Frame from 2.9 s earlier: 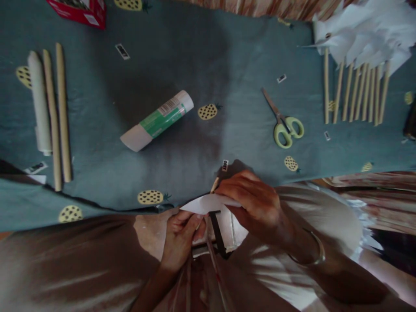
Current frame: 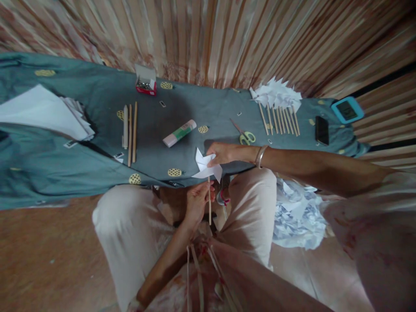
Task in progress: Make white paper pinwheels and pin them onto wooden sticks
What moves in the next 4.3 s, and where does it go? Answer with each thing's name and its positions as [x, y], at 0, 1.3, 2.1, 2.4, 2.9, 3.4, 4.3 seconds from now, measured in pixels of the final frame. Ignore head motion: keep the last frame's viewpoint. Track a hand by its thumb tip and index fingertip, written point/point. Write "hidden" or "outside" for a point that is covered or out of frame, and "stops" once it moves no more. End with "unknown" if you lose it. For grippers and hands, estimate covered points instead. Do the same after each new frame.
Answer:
white paper pinwheel on a wooden stick: [208, 170] [208, 168] [207, 169] [207, 168] [207, 169] [208, 165] [214, 117]
left hand: [212, 182]/[214, 183] [219, 181]/[217, 184] [218, 180]/[217, 185] [221, 180]/[217, 184] [220, 178]/[219, 182] [220, 178]/[215, 181] [219, 133]/[216, 137]
right hand: [209, 166]/[211, 167] [209, 167]/[211, 166] [209, 167]/[210, 167] [206, 171]/[209, 167] [204, 172]/[209, 166] [204, 163]/[209, 161] [222, 116]/[217, 114]

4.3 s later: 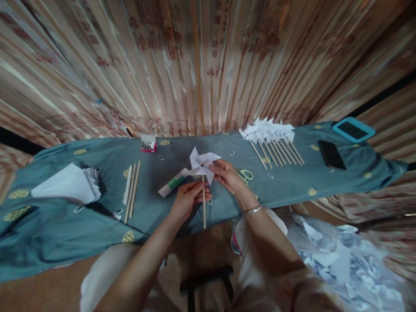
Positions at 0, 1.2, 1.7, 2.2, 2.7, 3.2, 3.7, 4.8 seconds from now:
white paper pinwheel on a wooden stick: [203, 167] [203, 156] [204, 156] [204, 156] [205, 156] [203, 155] [202, 155] [208, 158]
left hand: [209, 182]/[208, 184] [207, 181]/[205, 180] [207, 180]/[205, 179] [207, 180]/[205, 179] [208, 180]/[205, 179] [206, 179]/[203, 178] [205, 178]/[202, 177] [208, 183]/[207, 181]
right hand: [208, 168]/[206, 163] [213, 159]/[211, 157] [212, 160]/[209, 158] [208, 165]/[208, 159] [221, 152]/[221, 152] [217, 158]/[218, 159] [211, 164]/[210, 167] [220, 153]/[218, 149]

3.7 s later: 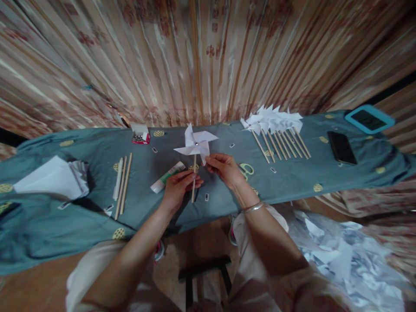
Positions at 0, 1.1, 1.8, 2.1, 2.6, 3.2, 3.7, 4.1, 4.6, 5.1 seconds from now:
white paper pinwheel on a wooden stick: [196, 147] [203, 151] [204, 151] [202, 150] [203, 150] [214, 158] [212, 158] [212, 157] [211, 157] [206, 153]
left hand: [199, 173]/[197, 172] [203, 178]/[202, 176] [204, 179]/[204, 177] [203, 178]/[202, 176] [202, 179]/[202, 177] [211, 186]/[210, 186] [210, 186]/[210, 185] [209, 186]/[210, 185] [206, 186]/[209, 184] [201, 182]/[205, 180]
right hand: [205, 158]/[205, 162] [217, 145]/[215, 141] [214, 149]/[213, 145] [213, 151]/[212, 149] [227, 140]/[218, 148] [217, 147]/[216, 145] [214, 151]/[216, 146] [215, 151]/[215, 144] [217, 148]/[213, 142] [212, 154]/[210, 147]

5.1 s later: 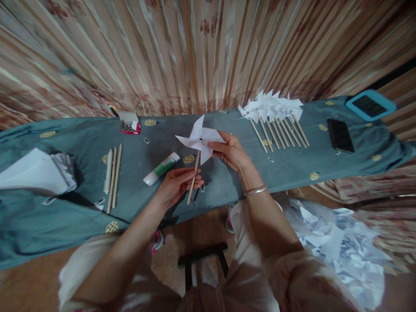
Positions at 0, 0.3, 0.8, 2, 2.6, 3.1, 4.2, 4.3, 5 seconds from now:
white paper pinwheel on a wooden stick: [200, 143] [200, 143] [196, 140] [192, 137] [194, 138] [199, 142] [208, 148] stops
left hand: [196, 173]/[200, 171] [195, 172]/[200, 170] [195, 169]/[197, 168] [195, 166]/[194, 165] [196, 167]/[196, 166] [198, 171]/[199, 169] [204, 177]/[204, 175] stops
right hand: [207, 144]/[205, 136] [204, 146]/[203, 136] [214, 136]/[212, 140] [193, 156]/[194, 161] [206, 143]/[204, 146] [210, 140]/[208, 139] [213, 136]/[207, 139] [211, 138]/[207, 137] [208, 141]/[208, 134]

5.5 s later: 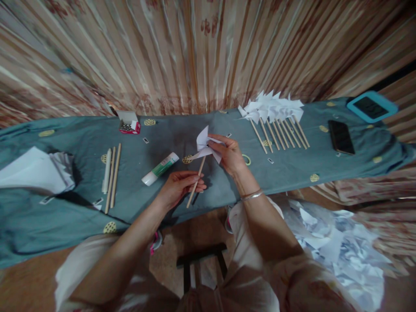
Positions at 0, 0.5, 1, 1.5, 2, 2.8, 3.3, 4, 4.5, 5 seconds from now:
white paper pinwheel on a wooden stick: [207, 148] [200, 143] [196, 141] [195, 140] [194, 138] [191, 137] [192, 138] [199, 141] [193, 139] [189, 138]
left hand: [202, 177]/[203, 176] [198, 173]/[198, 172] [197, 171]/[196, 168] [196, 170]/[196, 168] [195, 170]/[194, 167] [194, 167]/[191, 164] [194, 168]/[192, 164] [198, 171]/[195, 168] [195, 169]/[193, 165] [195, 168]/[192, 165]
right hand: [207, 142]/[206, 136] [210, 138]/[208, 133] [203, 145]/[204, 137] [198, 148]/[199, 142] [207, 141]/[208, 144] [195, 152]/[195, 153] [210, 140]/[208, 139] [215, 136]/[215, 132] [208, 142]/[210, 147] [196, 153]/[200, 161]

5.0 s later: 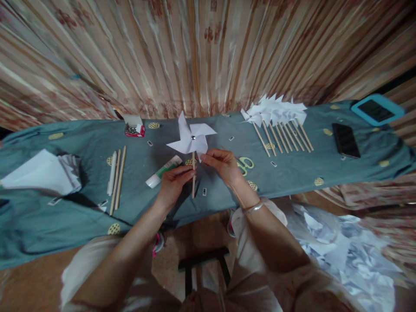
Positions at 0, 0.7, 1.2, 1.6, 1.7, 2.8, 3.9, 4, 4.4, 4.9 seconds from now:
white paper pinwheel on a wooden stick: [193, 141] [194, 142] [192, 141] [200, 145] [200, 145] [210, 151] stops
left hand: [199, 171]/[195, 167] [200, 172]/[197, 167] [198, 172]/[195, 168] [203, 176]/[199, 171] [202, 175]/[198, 171] [206, 183]/[205, 180] stops
right hand: [200, 156]/[203, 164] [191, 160]/[196, 169] [213, 143]/[215, 157] [218, 140]/[218, 143] [217, 142]/[218, 145] [219, 140]/[214, 140] [214, 145]/[214, 141] [215, 145]/[214, 141] [212, 146]/[209, 142] [211, 145]/[208, 139]

